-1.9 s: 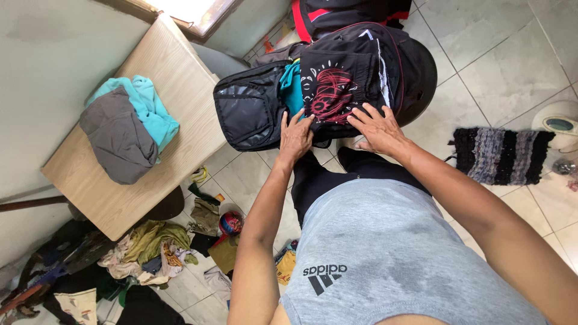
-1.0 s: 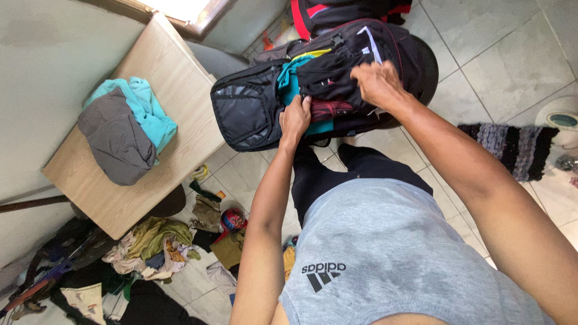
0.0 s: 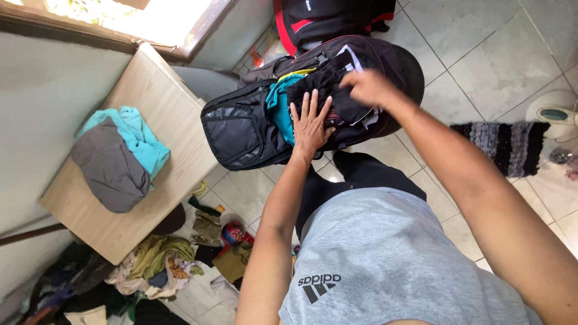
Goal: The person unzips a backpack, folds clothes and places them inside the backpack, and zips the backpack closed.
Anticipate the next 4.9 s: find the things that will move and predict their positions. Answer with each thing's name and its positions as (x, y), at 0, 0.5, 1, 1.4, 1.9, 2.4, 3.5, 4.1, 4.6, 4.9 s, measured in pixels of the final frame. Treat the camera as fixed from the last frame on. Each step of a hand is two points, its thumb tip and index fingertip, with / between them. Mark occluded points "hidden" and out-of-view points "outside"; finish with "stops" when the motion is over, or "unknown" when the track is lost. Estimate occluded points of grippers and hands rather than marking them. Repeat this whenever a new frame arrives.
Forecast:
black backpack: (305, 104) (294, 97) (299, 110) (303, 101) (286, 117) (255, 176) stops
black garment with red print: (330, 90) (327, 83) (331, 104) (332, 98) (328, 97) (303, 155) stops
gray shorts: (108, 166) (108, 166) (108, 166) (108, 166) (108, 166) (108, 166) (154, 115) (141, 146) (156, 157) (149, 137)
left hand: (335, 128)/(331, 94) (347, 133)/(352, 78) (348, 138)/(349, 88) (353, 128)/(356, 100) (358, 122)/(360, 93) (231, 134)/(209, 120) (167, 128)/(133, 123) (190, 175)/(188, 166) (216, 188)/(209, 178) (124, 155)/(123, 150)
right hand: (352, 90)/(341, 85) (357, 44)/(359, 41) (382, 110)/(393, 101) (383, 117)/(387, 118) (391, 112)/(400, 117) (410, 143)/(412, 150) (318, 158)/(321, 151) (305, 177)/(304, 151) (257, 197)/(229, 164) (281, 179)/(275, 142)

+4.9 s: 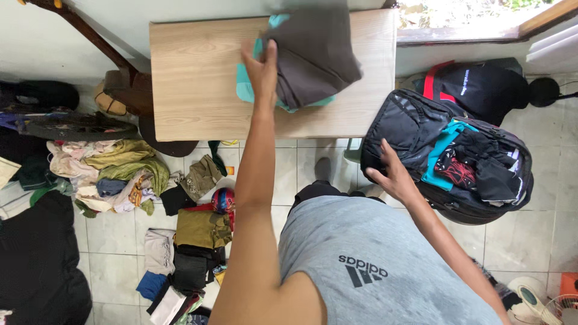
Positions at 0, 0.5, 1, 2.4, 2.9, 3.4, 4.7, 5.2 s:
gray shorts: (312, 56) (301, 67) (367, 111) (453, 139) (461, 156) (472, 93) (445, 135) (351, 104)
left hand: (275, 50)/(266, 46) (297, 90)/(283, 89) (290, 72)/(309, 63) (339, 119)/(348, 86) (312, 70)/(301, 66) (448, 152)/(447, 123) (393, 153)/(405, 97) (327, 155)/(335, 140)
right hand: (370, 174)/(385, 143) (383, 198)/(388, 183) (415, 159)/(408, 139) (513, 197)/(564, 149) (565, 179)/(560, 179) (434, 155)/(486, 103) (535, 106)/(562, 68) (391, 172)/(397, 139)

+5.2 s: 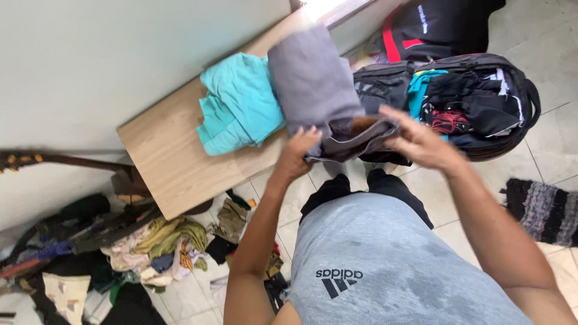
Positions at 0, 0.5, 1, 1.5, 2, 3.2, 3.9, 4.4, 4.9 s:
black backpack: (443, 108) (443, 108) (443, 108) (443, 108) (443, 108) (473, 41) (450, 54) (443, 75) (440, 94)
gray shorts: (321, 95) (311, 112) (297, 126) (406, 89) (438, 91) (459, 76) (455, 82) (466, 88) (489, 89)
left hand: (321, 149)/(323, 133) (302, 131)/(292, 129) (285, 144)/(263, 147) (383, 131)/(365, 110) (429, 121)/(431, 129) (395, 84)/(388, 89) (401, 82)/(392, 90) (396, 86)/(383, 94) (281, 98)/(252, 71)
right hand: (385, 143)/(379, 109) (342, 97)/(345, 72) (316, 138)/(337, 118) (430, 121)/(440, 94) (458, 79)/(445, 60) (411, 108)/(415, 71) (406, 94)/(417, 57) (418, 95)/(434, 56) (498, 115)/(523, 96)

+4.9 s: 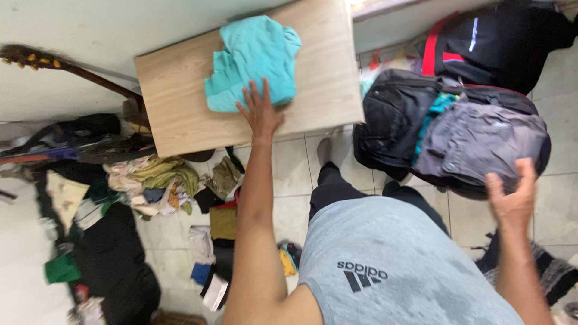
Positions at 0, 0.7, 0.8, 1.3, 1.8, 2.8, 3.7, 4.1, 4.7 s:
light turquoise hoodie: (253, 65) (292, 96) (293, 105) (287, 72) (304, 93) (272, 100) (247, 120) (322, 142) (486, 151)
left hand: (281, 108)/(256, 80) (265, 100)/(268, 89) (259, 104)/(268, 93) (242, 99)/(256, 85) (271, 132)/(247, 117) (255, 157)/(253, 147) (226, 121)/(207, 115) (284, 143)/(289, 133) (435, 142)/(423, 146)
right hand: (489, 176)/(521, 163) (347, 148)/(356, 125) (335, 127)/(361, 96) (297, 138)/(281, 112) (337, 157)/(340, 125) (302, 185)/(277, 148) (276, 138)/(295, 134) (339, 166)/(340, 151) (493, 163)/(507, 151)

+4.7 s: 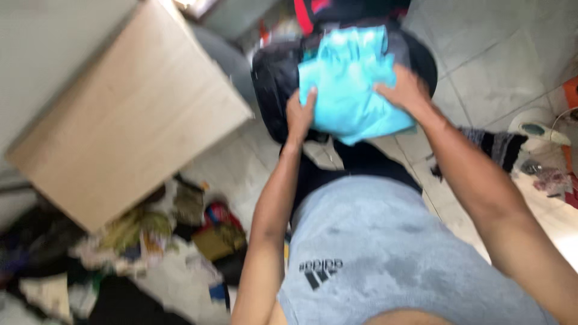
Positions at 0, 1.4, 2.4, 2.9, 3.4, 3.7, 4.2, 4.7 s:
black backpack: (294, 83) (323, 81) (327, 68) (316, 67) (311, 64) (314, 66) (311, 67) (307, 66)
light turquoise hoodie: (352, 86) (377, 57) (401, 94) (393, 59) (384, 80) stops
left hand: (315, 90)/(311, 96) (335, 138)/(345, 116) (336, 78)/(313, 46) (343, 76)/(325, 44) (341, 76)/(325, 46) (343, 79)/(327, 48) (342, 81)/(327, 50) (306, 44)/(301, 24)
right hand: (376, 88)/(386, 71) (335, 127)/(323, 88) (342, 55)/(343, 24) (334, 86)/(328, 71) (355, 25)/(350, 17) (303, 34)/(284, 33) (306, 29)/(307, 29) (344, 31)/(341, 25)

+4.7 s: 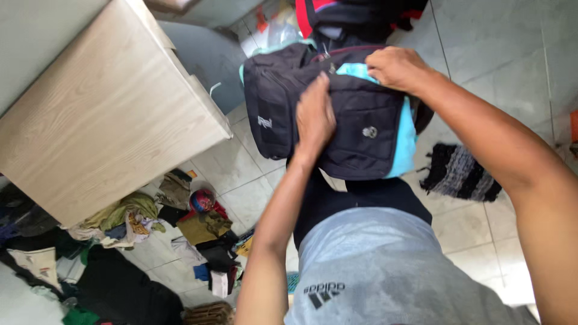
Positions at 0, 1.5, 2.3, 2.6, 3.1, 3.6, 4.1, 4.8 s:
black backpack: (329, 112) (331, 120) (334, 116) (352, 117) (367, 108) (384, 126) (386, 125) (398, 137)
light turquoise hoodie: (404, 137) (404, 137) (404, 137) (404, 162) (401, 137) (368, 161) (373, 149) (394, 138)
left hand: (329, 95)/(326, 74) (328, 74)/(327, 71) (331, 77)/(332, 67) (352, 185)/(373, 159) (369, 165)/(403, 151) (396, 161)/(411, 150) (415, 183)/(428, 166) (397, 166)/(412, 149)
right hand: (371, 77)/(369, 70) (357, 67)/(339, 56) (420, 132)/(423, 122) (374, 183)/(403, 154) (357, 141)/(373, 116) (391, 145)/(403, 123) (390, 117)/(390, 110) (412, 173)/(416, 174)

